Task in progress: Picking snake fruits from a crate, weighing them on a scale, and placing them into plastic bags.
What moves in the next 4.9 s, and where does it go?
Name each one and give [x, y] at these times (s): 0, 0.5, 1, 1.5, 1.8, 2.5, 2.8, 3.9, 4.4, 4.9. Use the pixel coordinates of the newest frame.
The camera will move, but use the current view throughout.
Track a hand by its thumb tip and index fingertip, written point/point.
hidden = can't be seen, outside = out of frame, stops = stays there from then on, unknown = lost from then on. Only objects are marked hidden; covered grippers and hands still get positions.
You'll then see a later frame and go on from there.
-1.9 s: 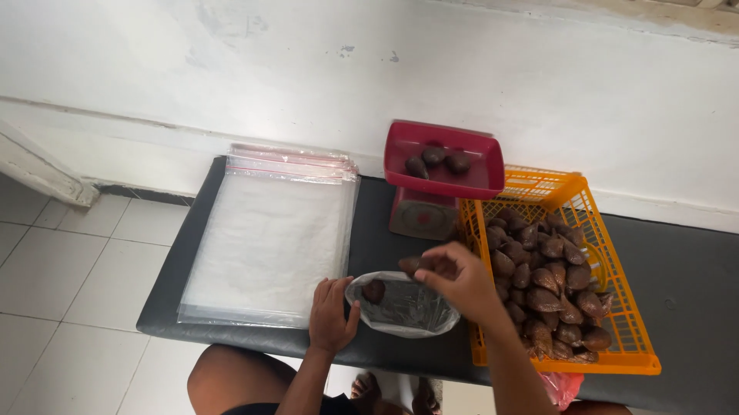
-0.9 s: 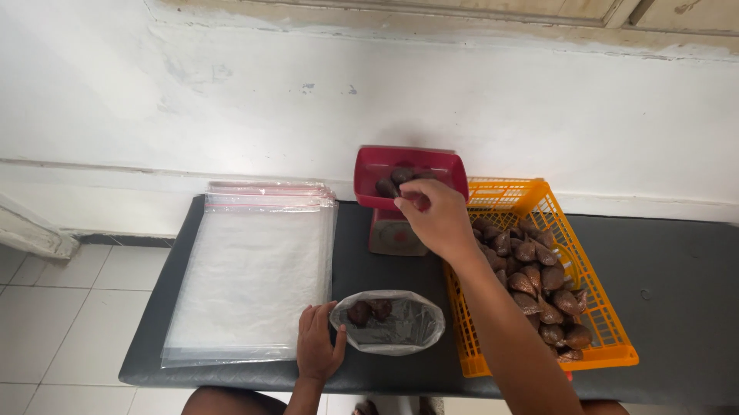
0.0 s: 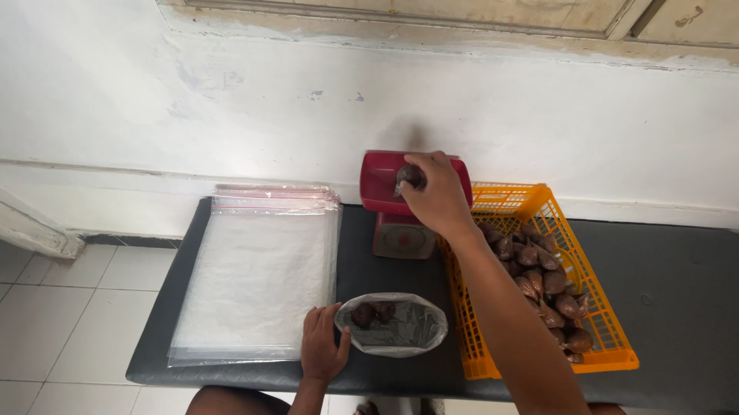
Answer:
brown snake fruit: [409, 179] [419, 336] [410, 314] stops
brown snake fruit: [431, 184] [431, 184] [431, 184] [431, 184] [427, 183] [455, 228] [419, 350] [370, 333] stops
brown snake fruit: [406, 180] [406, 180] [406, 180] [406, 180] [406, 180] [406, 180] [406, 180] [406, 180] [407, 182] [449, 237]
left hand: [346, 327]/[340, 305] [323, 312]/[329, 304] [326, 308]/[331, 303] [351, 328]/[351, 313] [344, 349]/[350, 339] [344, 352]/[350, 345] [368, 354]/[371, 335] [369, 362]/[378, 351] [349, 372]/[358, 363] [368, 354]/[377, 345]
right hand: [404, 185]/[405, 161] [414, 339]/[418, 319] [407, 319]/[414, 304] [416, 275]/[420, 267] [429, 176]/[432, 164] [445, 239]/[449, 213] [416, 362]/[412, 334] [427, 202]/[426, 199] [402, 188]/[401, 177] [472, 237]/[456, 224]

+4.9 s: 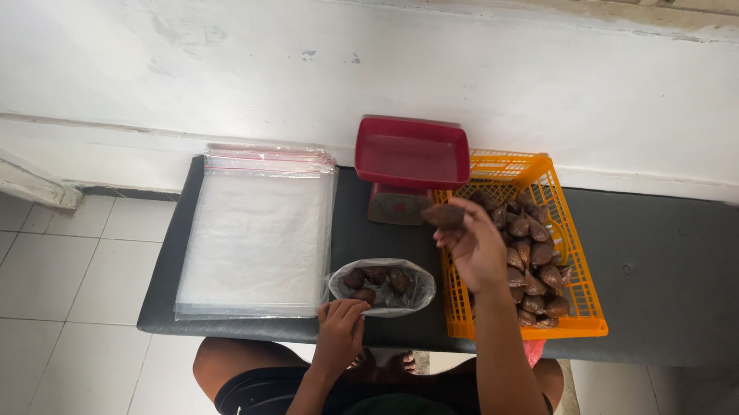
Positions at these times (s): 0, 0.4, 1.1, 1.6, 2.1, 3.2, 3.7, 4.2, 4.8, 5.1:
clear plastic zip bag: [382, 288] [383, 284] [383, 286] [380, 286] [381, 302] [358, 276] [359, 291] [356, 292] [352, 285] [360, 294]
brown snake fruit: [353, 278] [353, 278] [353, 278] [354, 277] [352, 297] hidden [326, 285] [323, 289] [319, 290] [317, 291]
brown snake fruit: [375, 274] [375, 274] [375, 274] [377, 273] [375, 291] hidden hidden [354, 285] stops
brown snake fruit: [400, 280] [400, 280] [400, 280] [401, 278] [396, 293] hidden [383, 282] stops
brown snake fruit: [363, 296] [363, 296] [363, 296] [358, 296] [362, 315] hidden [343, 291] [339, 299] [338, 295] [337, 293]
brown snake fruit: [443, 216] [398, 293] [388, 294] [387, 295] [386, 310] hidden [366, 293] stops
left hand: [361, 317]/[369, 309] [369, 314]/[377, 303] [352, 300]/[357, 291] [339, 284]/[327, 277] [336, 293]/[341, 301] [287, 287]/[287, 278] [297, 285]/[306, 285] [303, 287]/[303, 285] [276, 294]/[283, 283] [296, 285]/[295, 290]
right hand: [466, 217]/[452, 203] [396, 296]/[396, 286] [410, 295]/[413, 280] [414, 287]/[430, 275] [426, 283]/[420, 283] [423, 273]/[420, 262] [420, 279]/[415, 276] [411, 277]/[412, 277] [422, 274]/[418, 267] [424, 272]/[419, 274]

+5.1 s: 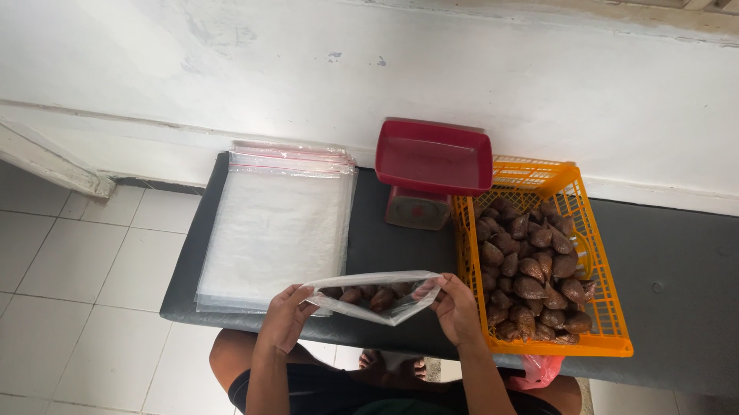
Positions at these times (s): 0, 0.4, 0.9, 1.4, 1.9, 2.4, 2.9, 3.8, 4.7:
clear plastic zip bag: [374, 297] [374, 297] [382, 290] [381, 293] [387, 297] [378, 291] [381, 291] [387, 282] [393, 283]
brown snake fruit: [331, 292] [338, 293] [340, 292] [343, 290] [347, 297] [349, 292] [349, 295] hidden hidden
brown snake fruit: [400, 289] [405, 288] [405, 282] [405, 277] [411, 279] [410, 279] [409, 278] hidden hidden
brown snake fruit: [351, 295] [357, 297] [359, 293] [361, 288] [366, 293] [365, 292] [366, 293] [365, 285] hidden
brown snake fruit: [382, 300] [388, 298] [390, 294] [392, 290] [395, 288] [392, 292] [397, 292] [400, 285] hidden
left hand: [312, 285]/[310, 289] [315, 288]/[324, 289] [309, 296]/[313, 292] [321, 288]/[317, 292] [340, 302]/[327, 301] [333, 297]/[331, 297] [339, 299]/[333, 296] [314, 275]/[324, 284] [325, 284]/[334, 280]
right hand: [440, 279]/[434, 281] [438, 285]/[436, 280] [460, 284]/[454, 284] [435, 289]/[444, 294] [454, 285]/[455, 276] [434, 283]/[423, 280] [430, 281]/[434, 284] [463, 275]/[452, 273] [463, 274]/[457, 271]

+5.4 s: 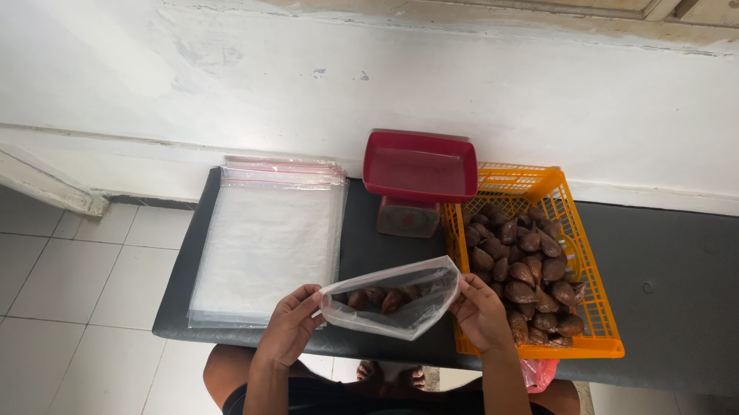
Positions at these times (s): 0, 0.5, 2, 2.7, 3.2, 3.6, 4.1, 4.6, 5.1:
left hand: [320, 293]/[322, 292] [313, 290]/[315, 291] [306, 295]/[309, 284] [333, 301]/[333, 300] [303, 287]/[307, 276] [310, 292]/[320, 293] [326, 293]/[320, 292] [307, 286]/[306, 278] [322, 301]/[324, 296]
right hand: [462, 283]/[457, 283] [470, 284]/[464, 280] [483, 285]/[478, 277] [463, 294]/[468, 293] [503, 280]/[502, 270] [494, 277]/[478, 270] [472, 272]/[473, 273] [483, 272]/[479, 268] [469, 283]/[459, 274]

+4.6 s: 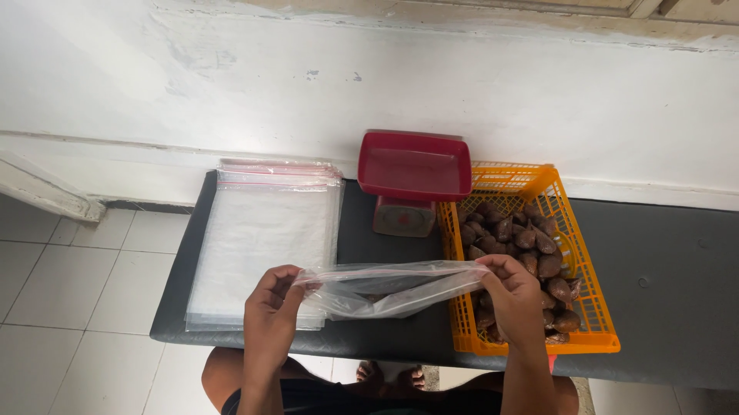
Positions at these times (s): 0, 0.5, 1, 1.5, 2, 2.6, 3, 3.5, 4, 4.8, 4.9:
clear plastic zip bag: [393, 289] [394, 291] [407, 296] [403, 293] [402, 290] [394, 291] [395, 292] [347, 278] [244, 166] [308, 277] [304, 278]
brown snake fruit: [399, 306] [399, 306] [402, 310] [397, 309] [399, 310] [395, 308] [369, 276] [337, 239] [308, 204] [306, 212] [306, 212]
left hand: [304, 284]/[303, 276] [319, 298]/[321, 294] [351, 313]/[346, 309] [337, 299]/[333, 296] [342, 300]/[338, 295] [320, 293]/[311, 289] [285, 282]/[288, 282] [214, 273]/[218, 274] [77, 153]/[90, 156] [254, 338]/[248, 337] [264, 300]/[254, 289]
right hand: [479, 268]/[475, 264] [465, 279]/[456, 271] [476, 275]/[465, 271] [499, 279]/[472, 272] [470, 276]/[463, 272] [466, 284]/[471, 282] [513, 272]/[512, 271] [470, 223]/[467, 216] [349, 74]/[344, 75] [381, 296]/[384, 302] [356, 274]/[360, 266]

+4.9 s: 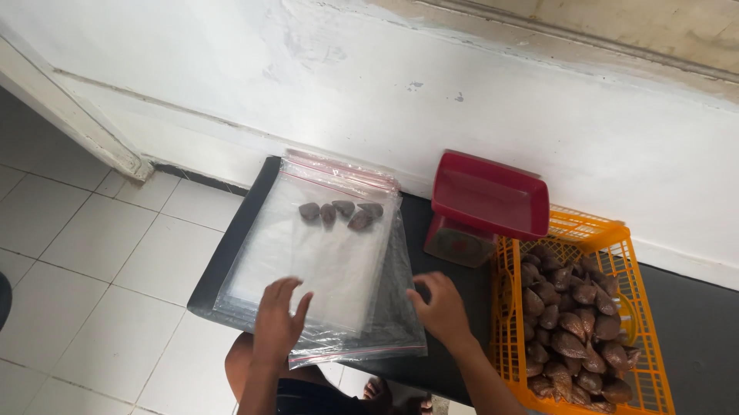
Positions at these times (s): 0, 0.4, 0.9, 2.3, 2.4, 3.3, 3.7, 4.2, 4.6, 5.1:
clear plastic zip bag: [353, 282] [354, 278] [352, 279] [351, 281] [352, 280] [350, 272] stops
left hand: [311, 296]/[302, 282] [352, 258]/[345, 235] [332, 257]/[316, 235] [335, 356]/[340, 351] [329, 354]/[338, 350] [306, 342]/[310, 339] [312, 353]/[323, 340] [308, 328]/[310, 328] [318, 342]/[327, 330] [308, 335]/[318, 327]
right hand: [407, 290]/[410, 282] [355, 259]/[354, 237] [371, 247]/[377, 228] [392, 357]/[395, 351] [396, 354]/[395, 349] [419, 333]/[405, 333] [405, 345]/[400, 336] [406, 319]/[405, 323] [407, 329]/[394, 328] [409, 317]/[400, 319]

